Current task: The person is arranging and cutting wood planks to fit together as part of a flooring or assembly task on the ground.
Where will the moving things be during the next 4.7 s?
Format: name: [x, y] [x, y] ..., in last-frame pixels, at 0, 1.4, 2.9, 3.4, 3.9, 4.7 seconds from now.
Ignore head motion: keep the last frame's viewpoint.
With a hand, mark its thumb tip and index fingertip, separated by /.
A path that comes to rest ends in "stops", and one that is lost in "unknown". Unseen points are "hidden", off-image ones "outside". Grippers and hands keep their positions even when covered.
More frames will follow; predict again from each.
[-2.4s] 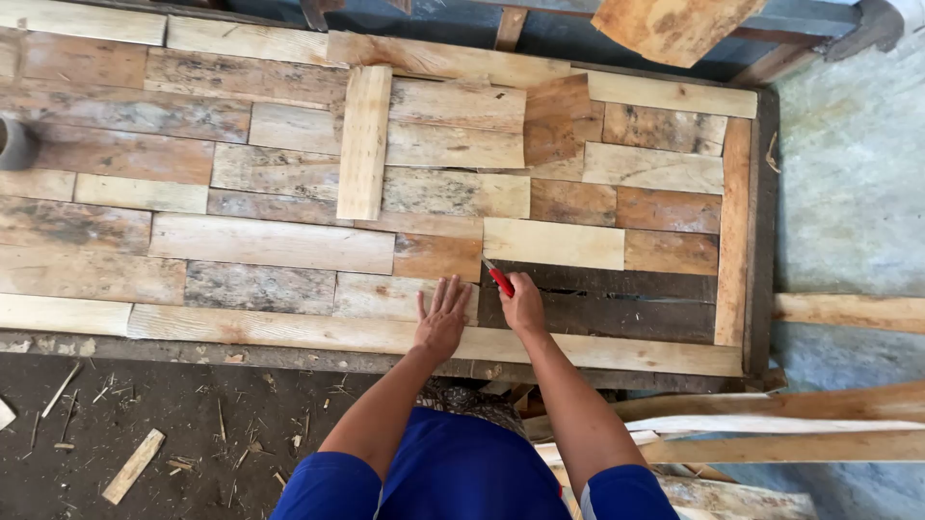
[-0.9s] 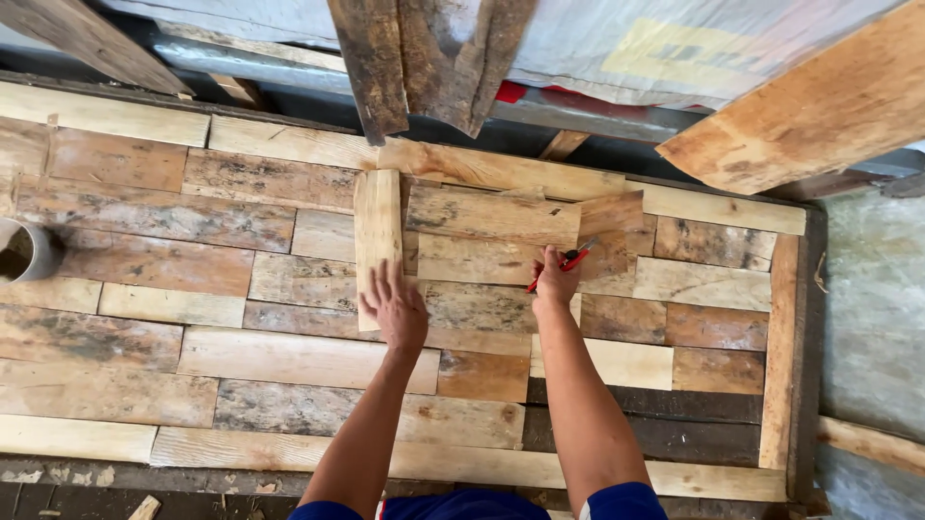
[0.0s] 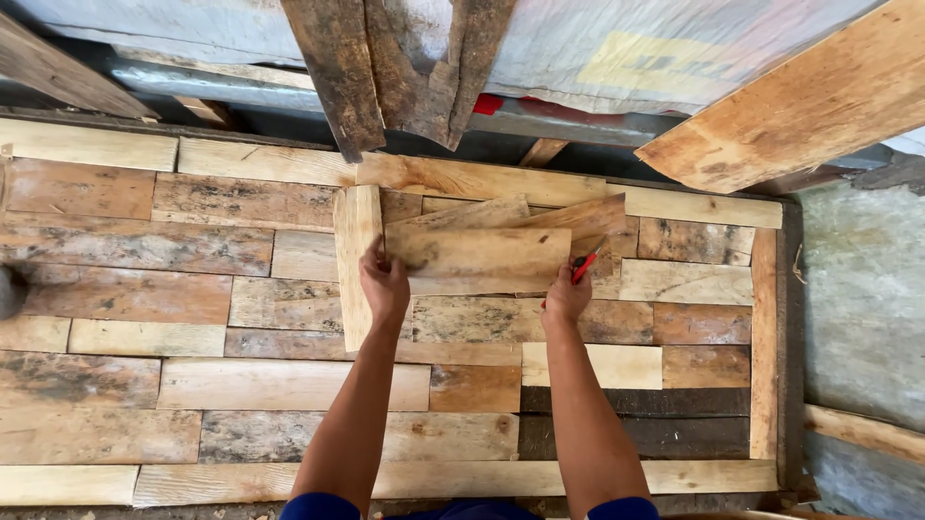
red utility knife: [584, 267] [647, 416] [672, 419] [668, 423] stops
tan plank with black knot: [478, 253] [556, 409] [591, 420] [592, 432] stops
left hand: [395, 258]/[380, 238] [478, 414]/[474, 400] [500, 421]/[508, 409] [503, 432]/[509, 425] stops
right hand: [565, 262]/[567, 257] [627, 415]/[628, 411] [662, 422]/[663, 425] [660, 432]/[666, 431] stops

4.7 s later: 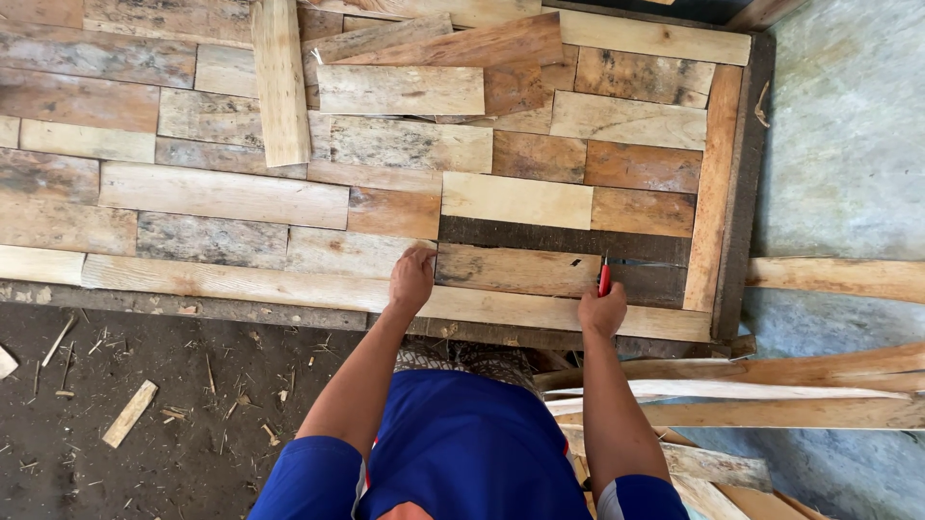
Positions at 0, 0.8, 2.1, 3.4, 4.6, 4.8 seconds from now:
red utility knife: [604, 277] [617, 279] [440, 19] [526, 77] [523, 191] [521, 178]
tan plank with black knot: [519, 270] [531, 239] [417, 172] stops
speckled beige plank: [379, 38] [379, 38] [356, 31] [434, 19] [411, 164] [399, 128]
cream plank with notched end: [400, 90] [400, 90] [383, 91] [372, 101] [382, 118] hidden
left hand: [426, 259]/[433, 253] [439, 255]/[430, 255] [373, 91]/[354, 57] [375, 100]/[356, 66] [330, 173]/[332, 171] [319, 160]/[312, 145]
right hand: [595, 286]/[605, 286] [609, 270]/[610, 269] [429, 24]/[438, 26] [515, 62]/[518, 68] [511, 186]/[509, 183] [506, 179]/[509, 173]

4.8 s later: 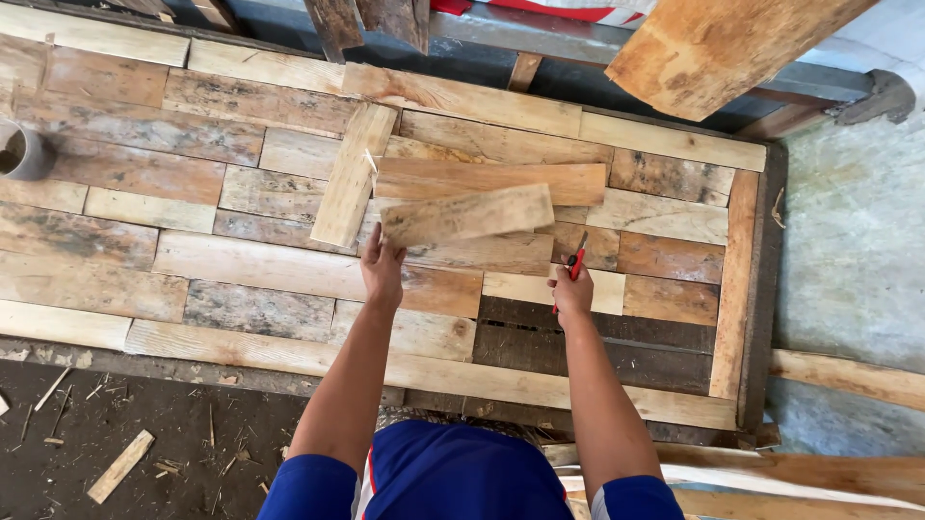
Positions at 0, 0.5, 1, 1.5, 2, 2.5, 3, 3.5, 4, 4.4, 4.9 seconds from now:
red utility knife: [574, 266] [567, 256] [599, 281] [637, 334] [644, 349] stops
tan plank with black knot: [481, 251] [473, 254] [500, 278] [541, 328] [551, 345] stops
left hand: [387, 239]/[381, 223] [405, 259]/[388, 240] [419, 268]/[415, 266] [465, 318]/[460, 316] [477, 335]/[473, 330] [459, 338]/[466, 329] [469, 354]/[473, 345] [463, 348]/[462, 346] [470, 359]/[469, 355] [468, 345]/[466, 336] [477, 350]/[473, 342]
right hand: [559, 266]/[562, 259] [548, 260]/[554, 260] [577, 281]/[583, 282] [615, 335]/[617, 338] [627, 352]/[631, 354] [629, 357]/[634, 352] [628, 355]/[635, 353] stops

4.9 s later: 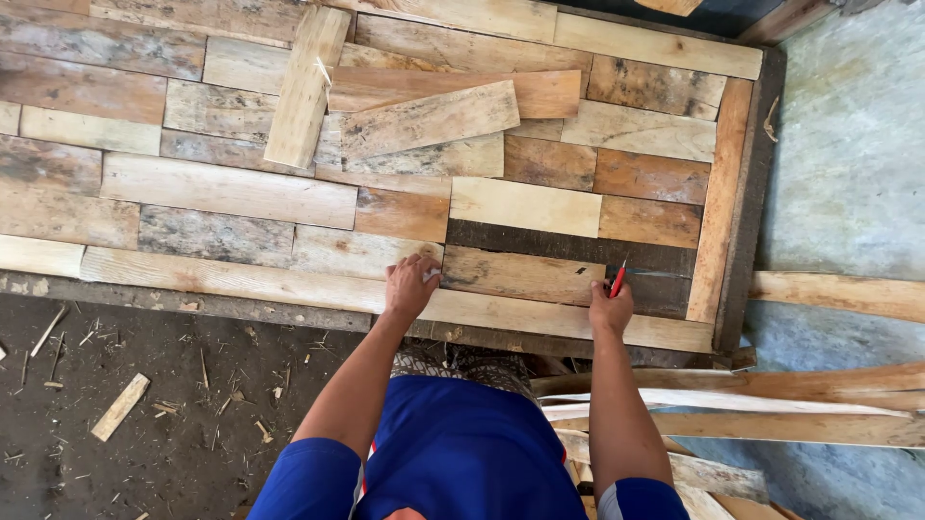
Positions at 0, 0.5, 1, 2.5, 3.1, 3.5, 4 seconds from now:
red utility knife: [617, 280] [619, 282] [618, 281] [487, 178] [472, 165] [469, 156] [500, 190]
speckled beige plank: [431, 120] [431, 120] [431, 120] [431, 120] [427, 120] [432, 121] [479, 158]
left hand: [441, 277]/[437, 269] [439, 280]/[436, 270] [439, 279]/[435, 270] [348, 157]/[322, 133] [353, 155]/[339, 131] [367, 158]/[368, 154] [405, 203]/[408, 210]
right hand: [594, 280]/[606, 282] [600, 285]/[605, 284] [599, 286]/[605, 285] [483, 160]/[486, 157] [464, 138]/[464, 146] [462, 129]/[464, 141] [484, 169]/[489, 178]

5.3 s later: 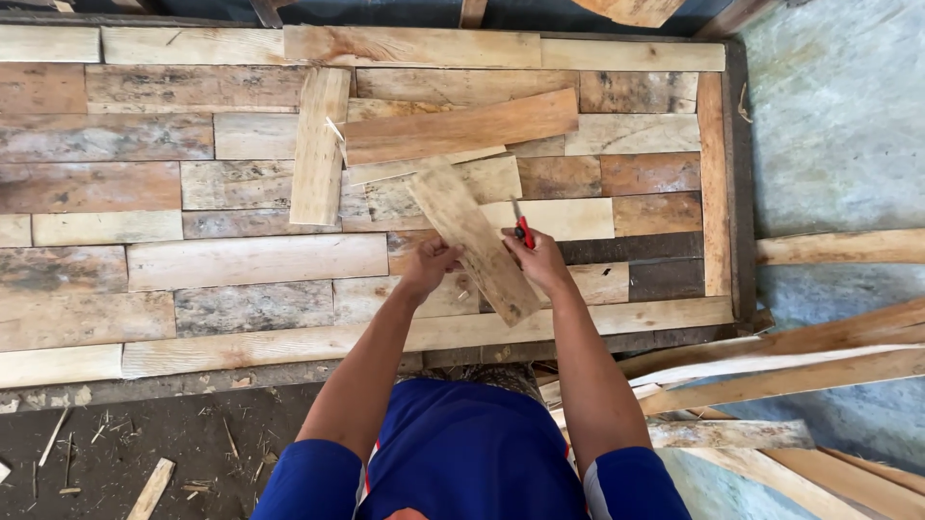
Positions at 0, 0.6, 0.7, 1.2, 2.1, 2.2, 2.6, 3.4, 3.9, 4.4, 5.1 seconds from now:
red utility knife: [523, 231] [558, 269] [575, 268] [619, 248] [640, 224] [640, 224] [635, 227] [636, 230] stops
speckled beige plank: [474, 241] [464, 233] [483, 235] [523, 233] [542, 231] [543, 230] [548, 236] stops
left hand: [460, 246]/[463, 249] [453, 248]/[455, 254] [451, 246]/[454, 252] [445, 246]/[451, 239] [522, 285]/[526, 247] [522, 284]/[527, 247] [515, 289]/[530, 250] stops
right hand: [507, 238]/[505, 234] [539, 267]/[541, 269] [555, 265]/[559, 268] [599, 246]/[603, 247] [620, 230]/[629, 225] [620, 230]/[629, 226] [616, 233]/[625, 228] [621, 233]/[628, 228] [623, 239]/[628, 232] stops

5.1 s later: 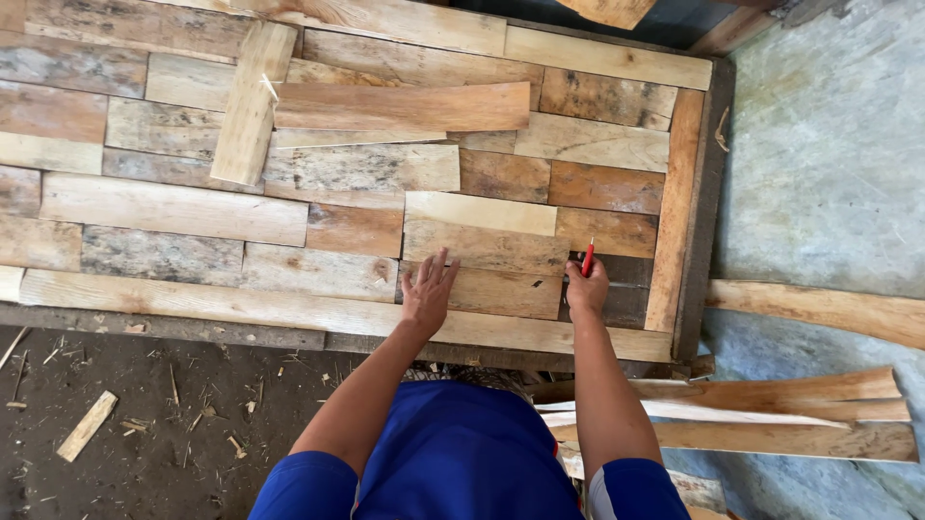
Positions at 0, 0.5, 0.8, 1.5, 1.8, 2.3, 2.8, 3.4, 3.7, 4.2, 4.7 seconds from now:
red utility knife: [587, 260] [587, 260] [588, 260] [590, 258] [592, 256] [469, 244] [435, 240] stops
left hand: [428, 295]/[456, 258] [435, 296]/[455, 257] [437, 296]/[456, 257] [438, 293]/[457, 255] stops
right hand: [569, 262]/[579, 254] [567, 263]/[578, 257] [568, 263]/[579, 257] [571, 261]/[581, 255] [576, 255]/[579, 253] [469, 253]/[466, 232] [443, 249]/[430, 228] stops

